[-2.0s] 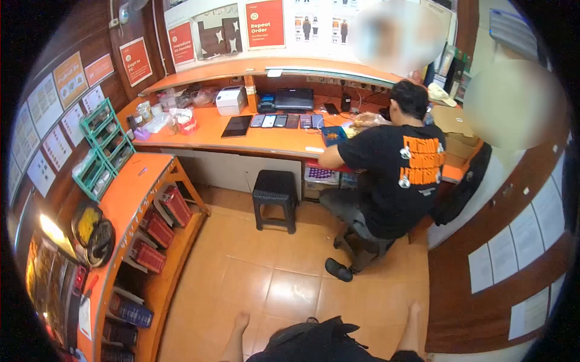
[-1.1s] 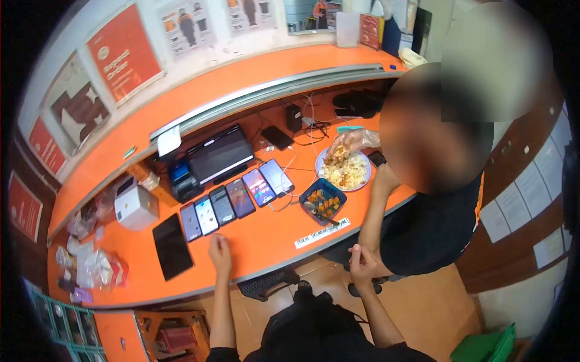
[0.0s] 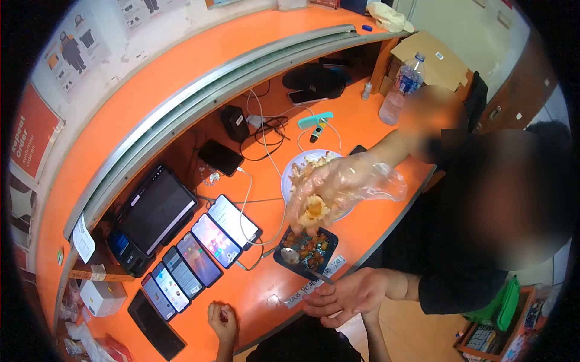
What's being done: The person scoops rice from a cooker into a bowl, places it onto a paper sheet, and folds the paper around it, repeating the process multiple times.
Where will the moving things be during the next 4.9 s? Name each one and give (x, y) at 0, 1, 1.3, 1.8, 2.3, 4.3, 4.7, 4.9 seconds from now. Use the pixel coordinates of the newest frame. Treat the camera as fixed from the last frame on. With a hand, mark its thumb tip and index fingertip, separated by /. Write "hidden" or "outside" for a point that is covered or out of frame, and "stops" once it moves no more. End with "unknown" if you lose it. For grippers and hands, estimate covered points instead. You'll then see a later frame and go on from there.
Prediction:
left hand: (226, 306)/(227, 312) (224, 304)/(223, 311) (223, 303)/(222, 312) (223, 303)/(222, 311) (223, 303)/(223, 311) (473, 331)/(472, 331) unknown
right hand: (353, 288)/(348, 292) (311, 340)/(253, 339) outside (277, 295)/(284, 309) (378, 279)/(370, 283) outside outside unknown

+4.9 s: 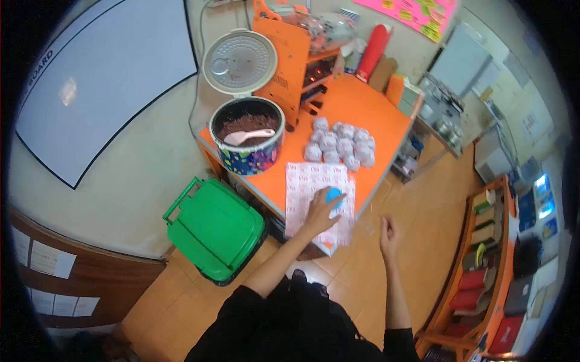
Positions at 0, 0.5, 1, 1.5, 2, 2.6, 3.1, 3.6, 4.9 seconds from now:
small blue bowl: (333, 196) (315, 194) (211, 161) stops
pink rice paddle: (246, 137) (239, 135) (239, 126) (243, 113) (240, 124) (249, 122) (253, 110) (248, 121) (262, 111)
left hand: (338, 218)/(342, 195) (313, 196)/(306, 170) (200, 152)/(201, 158) (198, 156)/(201, 158) (195, 151)/(199, 155) (195, 148)/(196, 154) stops
right hand: (383, 224)/(382, 222) (246, 132)/(251, 127) (251, 122)/(251, 119) (247, 112)/(253, 112) (252, 123)/(251, 119) (251, 122)/(260, 123) (258, 114)/(259, 109) (248, 121)/(256, 123) (266, 117)/(267, 112)

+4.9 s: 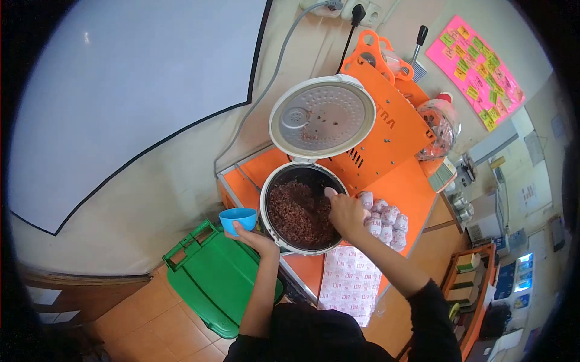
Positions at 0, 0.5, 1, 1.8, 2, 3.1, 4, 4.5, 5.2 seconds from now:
pink rice paddle: (332, 195) (313, 196) (303, 182) (291, 184) (290, 209) (290, 210) (304, 188) (285, 205) (308, 212)
right hand: (336, 205)/(336, 197) (318, 211)/(319, 204) (317, 188)/(318, 180) (308, 194)/(296, 186) (305, 215)/(297, 208) (307, 209)/(304, 201) (315, 200)/(316, 193) (296, 213)/(287, 206) (316, 215)/(323, 213)

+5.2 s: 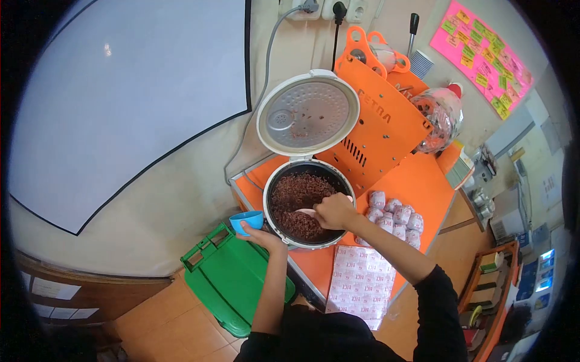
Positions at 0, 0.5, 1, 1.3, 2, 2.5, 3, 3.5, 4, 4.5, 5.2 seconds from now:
small blue bowl: (246, 222) (247, 222) (276, 207) (308, 201) (299, 193) (296, 202) (294, 199) (277, 198) (365, 277) (384, 281) (407, 270)
pink rice paddle: (310, 213) (314, 216) (323, 196) (322, 201) (333, 188) (299, 205) (301, 204) (314, 182) (314, 215) stops
molded portion of red rice: hidden hidden (312, 203) (310, 200) (303, 190) (294, 190) (286, 191) (278, 191) (367, 277) (361, 286) (361, 286)
left hand: (240, 222)/(236, 229) (240, 222)/(236, 231) (279, 209)/(261, 196) (316, 192)/(295, 188) (297, 189)/(293, 173) (301, 212)/(292, 182) (305, 215)/(285, 186) (296, 217)/(267, 187) (375, 297)/(362, 262) (342, 321)/(347, 316) (350, 316)/(350, 316)
right hand: (318, 215)/(326, 213) (311, 213)/(314, 217) (335, 196)/(335, 200) (335, 206)/(338, 210) (355, 201)/(358, 197) (328, 210)/(322, 213) (333, 209)/(323, 213) (337, 197)/(340, 187) (381, 268)/(363, 271) (388, 282)/(394, 273) (371, 319)/(371, 316)

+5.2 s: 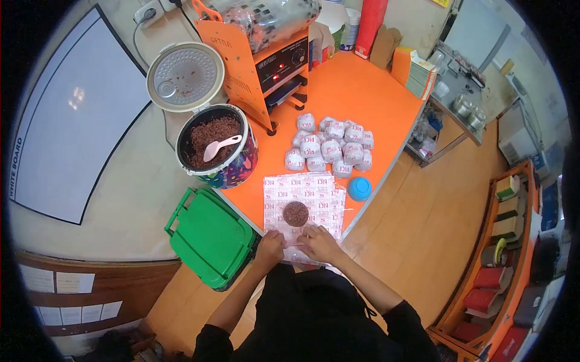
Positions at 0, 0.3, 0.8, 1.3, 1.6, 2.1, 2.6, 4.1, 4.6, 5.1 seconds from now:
printed rice wrapping paper sheet: (300, 213) (299, 212) (298, 205) (299, 203) (299, 202) (300, 199) (307, 205) (299, 214) (302, 207) (302, 192)
left hand: (283, 244)/(281, 244) (287, 242)/(283, 239) (270, 219)/(272, 219) (268, 205)/(272, 213) (261, 221)/(262, 231) (276, 199)/(277, 194) (291, 209)/(299, 201) (286, 219)/(287, 211) (293, 205)/(294, 200) (305, 177)/(302, 173)
right hand: (303, 246)/(305, 242) (300, 242)/(301, 238) (323, 215)/(325, 215) (301, 224)/(298, 209) (294, 227)/(288, 210) (294, 229)/(288, 211) (297, 229)/(292, 214) (310, 220)/(310, 210) (310, 222)/(314, 204) (307, 199)/(309, 180)

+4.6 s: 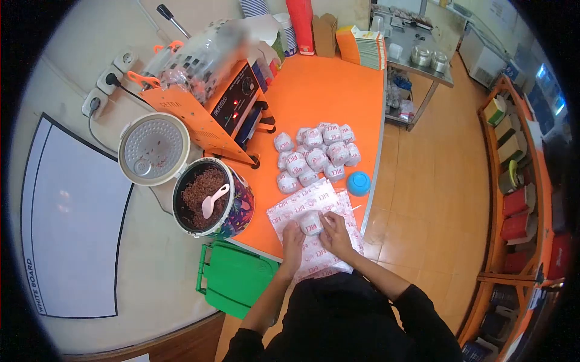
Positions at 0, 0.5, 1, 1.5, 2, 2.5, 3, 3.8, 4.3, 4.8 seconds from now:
small blue bowl: (359, 184) (359, 184) (357, 183) (354, 182) (284, 229) (226, 265) (240, 241) stops
pink rice paddle: (214, 200) (214, 200) (214, 200) (214, 200) (214, 200) (199, 193) (197, 211) (200, 176) (210, 198) (218, 204)
printed rice wrapping paper sheet: (311, 224) (304, 211) (293, 136) (292, 143) (292, 143) hidden hidden hidden hidden hidden
left hand: (300, 226)/(300, 220) (300, 196)/(296, 194) (299, 134)/(289, 131) (311, 170)/(303, 160) (283, 236)/(263, 217) (214, 267)/(203, 258) (233, 252)/(204, 239) (231, 256)/(209, 243) (233, 253)/(209, 238) (230, 256)/(214, 237)
right hand: (324, 235)/(320, 217) (311, 216)/(305, 197) (354, 179)/(357, 167) (352, 188)/(351, 169) (247, 197)/(251, 187) (198, 194)/(194, 186) (200, 208)/(195, 205) (201, 178)/(199, 174) (212, 199)/(209, 193) (207, 207)/(214, 206)

